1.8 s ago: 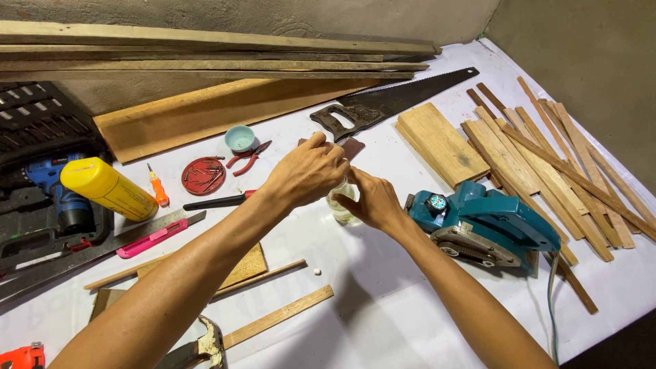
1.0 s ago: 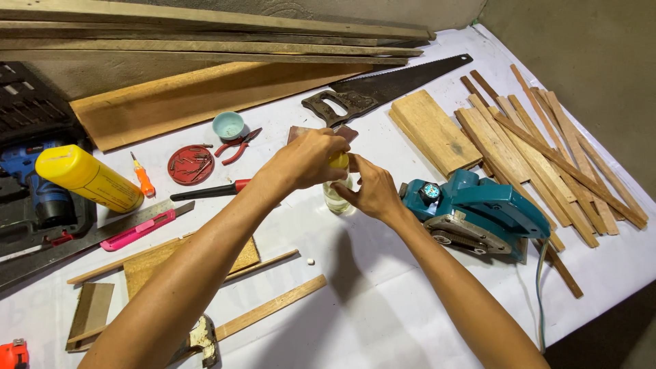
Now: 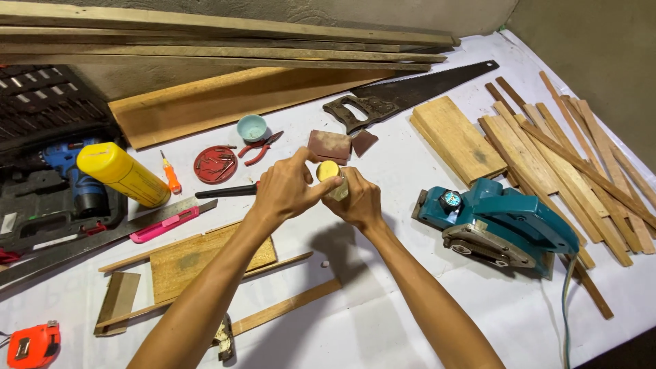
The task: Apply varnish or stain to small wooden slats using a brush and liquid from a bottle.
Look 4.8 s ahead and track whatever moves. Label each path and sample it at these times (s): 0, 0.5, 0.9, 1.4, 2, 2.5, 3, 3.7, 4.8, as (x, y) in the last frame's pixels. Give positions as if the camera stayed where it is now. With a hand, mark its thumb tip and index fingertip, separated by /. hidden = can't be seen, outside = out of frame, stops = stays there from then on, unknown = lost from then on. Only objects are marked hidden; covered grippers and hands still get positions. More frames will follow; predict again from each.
clear bottle of yellowish liquid: (336, 188) (334, 200) (343, 206) (323, 186) (311, 159) (311, 156) (308, 150) stops
yellow bottle cap: (328, 171) (320, 194) (334, 206) (309, 179) (301, 132) (298, 129) (292, 121) stops
wooden panel with two side rails: (208, 262) (208, 262) (208, 262) (208, 262) (208, 262) (208, 262) (208, 262) (193, 264) (79, 285)
left hand: (339, 183)/(314, 166) (328, 209)/(313, 188) (329, 228)/(334, 202) (315, 200)/(305, 169) (300, 144)/(286, 128) (297, 172)/(292, 121) (236, 265)/(229, 207) (152, 315)/(155, 251) outside
right hand: (322, 191)/(338, 175) (319, 199)/(331, 188) (316, 214)/(330, 197) (299, 195)/(309, 174) (280, 159)/(293, 129) (284, 163)/(301, 129) (246, 247)/(246, 218) (207, 296)/(173, 238) (88, 334)/(2, 283)

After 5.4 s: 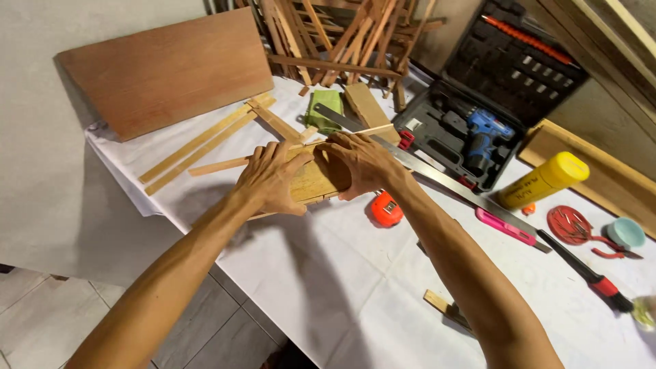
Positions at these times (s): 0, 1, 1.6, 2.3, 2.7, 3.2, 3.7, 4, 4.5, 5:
wooden panel with two side rails: (311, 174) (250, 135) (268, 165) (306, 186) (308, 184) (305, 185) (303, 189) (301, 187) stops
left hand: (297, 214)/(308, 157) (244, 164)/(231, 123) (264, 200)/(252, 153) (310, 220)/(295, 177) (315, 212)/(295, 175) (312, 176)/(306, 145) (310, 181)/(305, 151) (309, 182)/(303, 154) (333, 153)/(321, 150) (479, 238)/(460, 231)
right hand: (343, 199)/(322, 145) (273, 148)/(257, 118) (294, 177)/(279, 145) (336, 194)/(318, 167) (339, 191)/(322, 167) (323, 174)/(322, 143) (317, 174)/(317, 147) (317, 173)/(318, 148) (371, 164)/(384, 175) (521, 275)/(536, 283)

